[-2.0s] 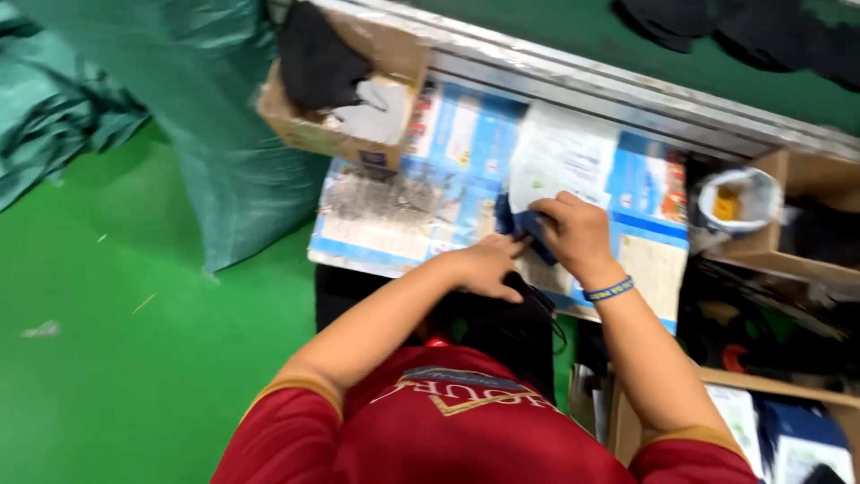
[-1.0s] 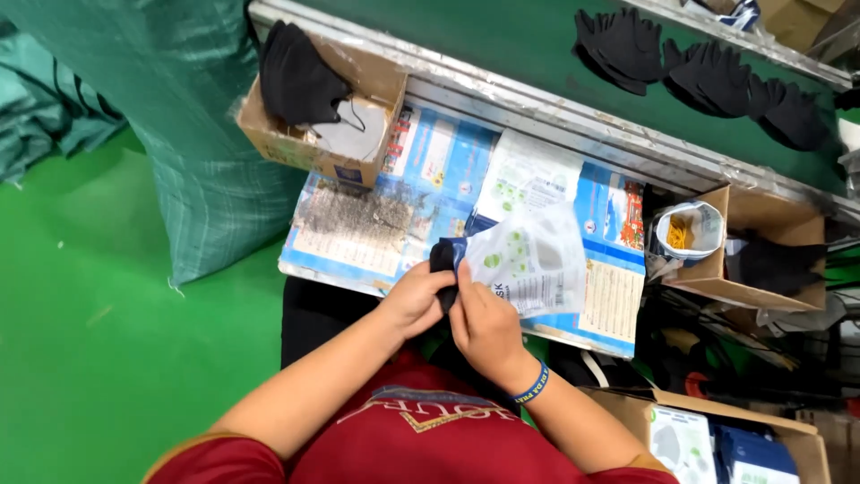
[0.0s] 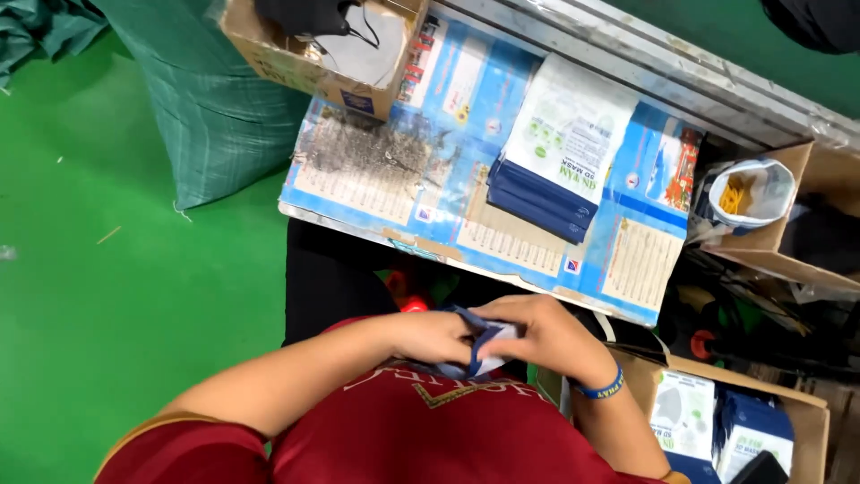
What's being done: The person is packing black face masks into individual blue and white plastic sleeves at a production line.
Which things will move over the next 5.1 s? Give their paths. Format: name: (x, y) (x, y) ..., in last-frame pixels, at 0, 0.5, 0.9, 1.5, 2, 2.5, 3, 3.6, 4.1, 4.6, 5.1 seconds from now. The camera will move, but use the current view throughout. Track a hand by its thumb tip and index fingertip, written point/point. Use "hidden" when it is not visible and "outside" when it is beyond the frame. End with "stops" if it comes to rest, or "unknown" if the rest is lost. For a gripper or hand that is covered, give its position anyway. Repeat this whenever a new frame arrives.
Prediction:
blue and white plastic sleeve: (486, 343) (498, 303) (516, 286) hidden hidden hidden hidden hidden hidden hidden hidden
stack of black face masks: (813, 21) (813, 21) (813, 21) (813, 21) (813, 21) (813, 21) outside (432, 201) (462, 235) (521, 239) (509, 251)
left hand: (481, 358)/(488, 346) (487, 293)/(484, 282) (504, 244)/(490, 237) (421, 168)/(427, 141) (363, 170)/(356, 147) (474, 28)/outside outside (424, 233)/(429, 170) (424, 255)/(431, 239) (497, 244)/(511, 200) (508, 252)/(521, 229)
right hand: (485, 354)/(476, 310) (511, 287)/(512, 287) (603, 254)/(591, 267) (600, 229)/(604, 221) (602, 129)/(639, 91) outside outside (427, 232)/(450, 190) (476, 245)/(473, 226) (534, 189)/(540, 188) (536, 192)/(545, 189)

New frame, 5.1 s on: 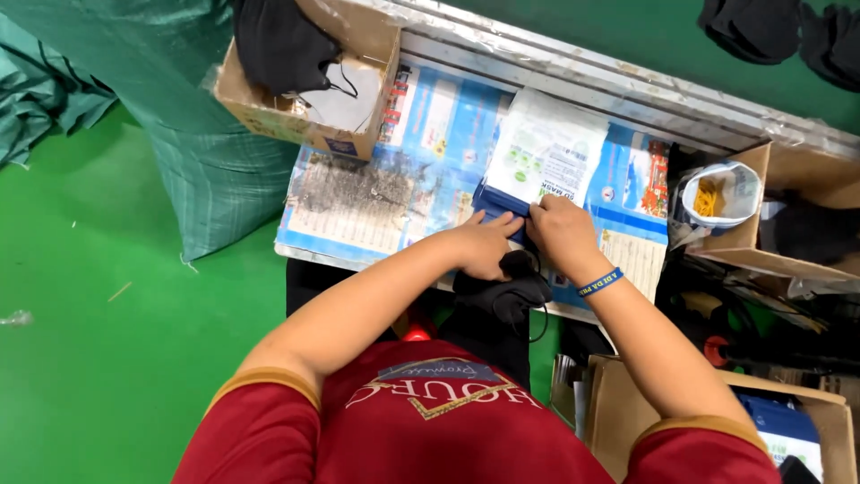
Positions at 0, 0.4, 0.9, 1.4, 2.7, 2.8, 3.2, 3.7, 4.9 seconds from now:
stack of black face masks: (504, 289) (514, 299) (516, 295) (515, 295) (473, 228) (470, 221) hidden hidden hidden
blue and white plastic sleeve: (540, 159) (551, 158) (541, 158) (544, 157) (530, 203) (533, 215) (500, 285) (500, 354) (540, 357)
left hand: (507, 285)/(519, 261) (510, 287)/(513, 263) (508, 292)/(514, 271) (515, 287)/(519, 261) (494, 210)/(492, 199) (494, 207)/(495, 204) (491, 282)/(515, 275) (475, 358)/(480, 354) (487, 326)/(472, 311)
right hand: (529, 225)/(538, 221) (536, 205)/(543, 207) (535, 227)/(538, 224) (543, 195)/(548, 196) (512, 218)/(521, 187) (492, 236)/(503, 195) (463, 327)/(456, 288) (491, 352)/(491, 333) (552, 333)/(551, 325)

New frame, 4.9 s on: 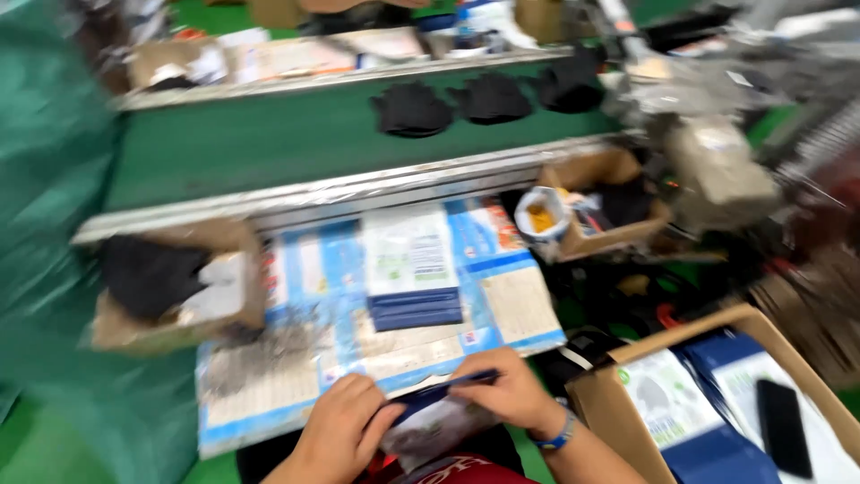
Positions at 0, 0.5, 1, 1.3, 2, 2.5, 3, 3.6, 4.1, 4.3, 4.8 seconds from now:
blue and white plastic sleeve: (437, 417) (295, 122) hidden hidden hidden hidden hidden hidden hidden hidden hidden
stack of black face masks: (411, 110) (411, 110) (411, 110) (416, 105) (326, 341) (338, 372) (368, 382) (406, 360) (369, 350) (347, 353) hidden
blue and white plastic sleeve: (411, 262) (411, 262) (411, 262) (411, 262) (411, 262) (411, 262) (411, 262) (392, 275) (407, 297) (398, 307) (404, 463)
left hand: (401, 414)/(384, 408) (203, 180)/(196, 185) (330, 178)/(317, 171) (411, 111)/(383, 110) (337, 372)/(300, 302) (333, 401)/(320, 352) (370, 368)/(365, 329) (410, 356)/(404, 316) (378, 315)/(380, 310) (372, 337)/(382, 321) (443, 451)/(450, 427)
right hand: (465, 390)/(461, 382) (512, 233)/(502, 233) (432, 136)/(443, 121) (419, 142)/(434, 127) (353, 359)/(335, 309) (358, 401)/(350, 380) (421, 308)/(416, 300) (412, 286)/(396, 282) (388, 327)/(379, 300) (379, 353)/(361, 317) (399, 453)/(374, 394)

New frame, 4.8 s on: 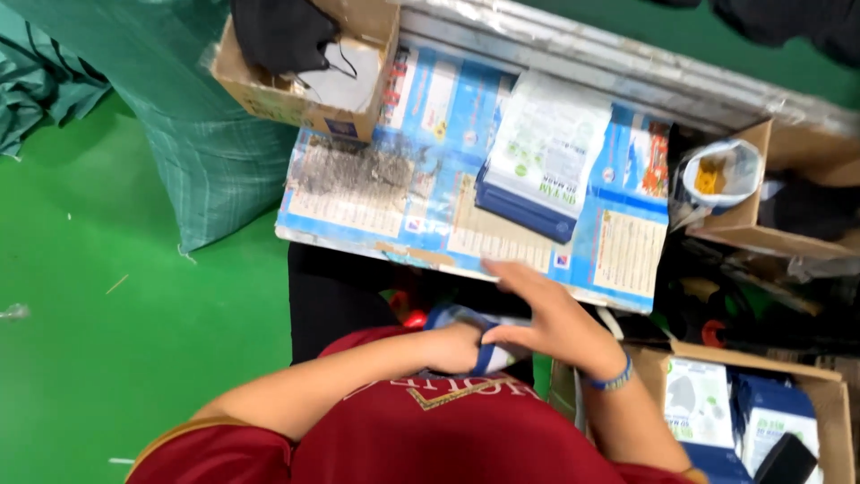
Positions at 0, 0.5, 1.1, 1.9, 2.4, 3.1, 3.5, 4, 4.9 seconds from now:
blue and white plastic sleeve: (481, 339) (511, 305) (525, 283) hidden hidden hidden hidden hidden hidden
stack of black face masks: outside outside outside outside outside (514, 106) (443, 231) (421, 236) (489, 270)
blue and white plastic sleeve: (542, 152) (542, 152) (542, 152) (542, 152) (542, 152) (542, 152) (542, 152) (542, 152) (540, 174)
left hand: (495, 341)/(508, 325) (497, 284)/(491, 263) (505, 274)/(491, 267) unknown
right hand: (486, 330)/(490, 265) (520, 278)/(521, 278) (557, 270)/(558, 269) (642, 131)/(642, 118) (568, 1)/outside (503, 183)/(501, 130) (441, 251)/(457, 225) (526, 217)/(525, 202) (523, 194)/(512, 185)

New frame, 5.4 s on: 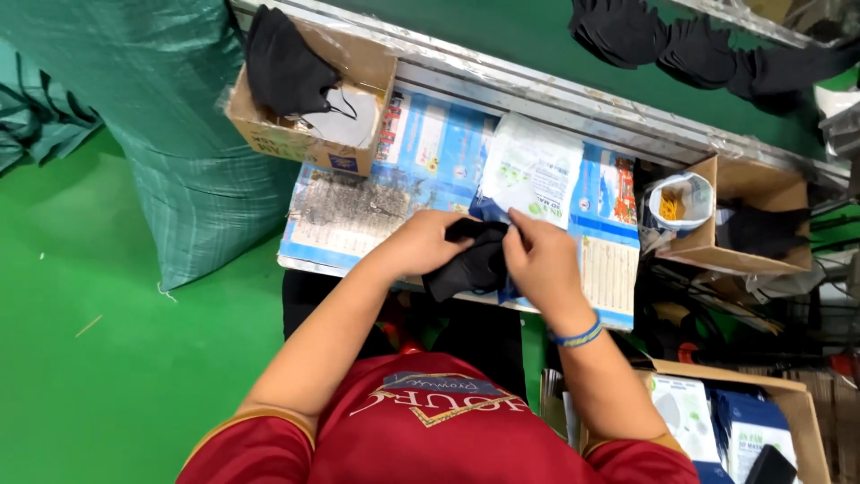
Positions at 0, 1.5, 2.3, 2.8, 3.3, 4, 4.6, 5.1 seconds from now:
blue and white plastic sleeve: (517, 229) (502, 326) hidden hidden hidden hidden hidden hidden
stack of black face masks: (618, 30) (618, 30) (618, 30) (618, 30) outside (437, 227) (413, 217) (478, 278)
blue and white plastic sleeve: (533, 161) (533, 161) (533, 161) (533, 161) (533, 161) (533, 161) (533, 161) (516, 166)
left hand: (473, 240)/(481, 220) (472, 334)/(478, 313) outside outside (508, 29)/outside (420, 233)/(426, 205) (412, 224)/(406, 203) (478, 276)/(481, 258)
right hand: (509, 231)/(509, 210) (494, 314)/(492, 306) (589, 117)/(585, 110) (524, 35)/(543, 22) (534, 49)/(561, 25) (438, 235)/(441, 217) (503, 221)/(501, 200) (508, 207)/(511, 204)

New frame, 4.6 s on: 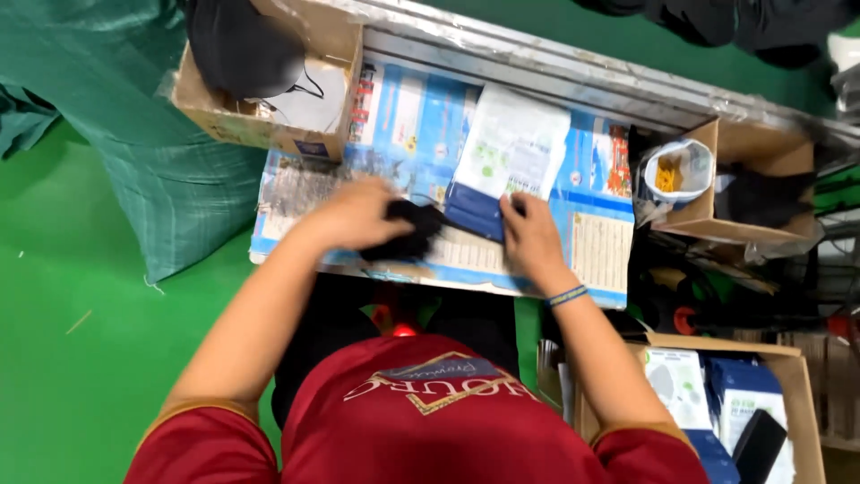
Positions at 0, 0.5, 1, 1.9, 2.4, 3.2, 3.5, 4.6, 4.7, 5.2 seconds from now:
stack of black face masks: (403, 231) (480, 285) (463, 228) (426, 221) hidden hidden hidden hidden hidden hidden
blue and white plastic sleeve: (508, 159) (518, 155) (509, 202) (506, 198) (468, 281) (484, 300) (498, 288) hidden hidden hidden
stack of black face masks: (696, 19) (696, 19) (696, 19) (696, 19) (696, 19) (696, 19) (696, 19) (696, 19) (696, 19) outside
left hand: (405, 229)/(397, 204) (480, 277)/(483, 256) (459, 235)/(468, 212) (441, 218)/(439, 206) (452, 275)/(474, 266) (463, 273)/(452, 267) (471, 273)/(460, 267) (334, 14)/(342, 17) (379, 64)/(381, 59) outside
right hand: (505, 217)/(502, 194) (510, 200)/(514, 196) (516, 185)/(498, 177) (450, 226)/(449, 190) (425, 343)/(421, 324) (505, 261)/(510, 265) (531, 254)/(531, 254) (582, 14)/outside (581, 2)/outside (459, 18)/outside

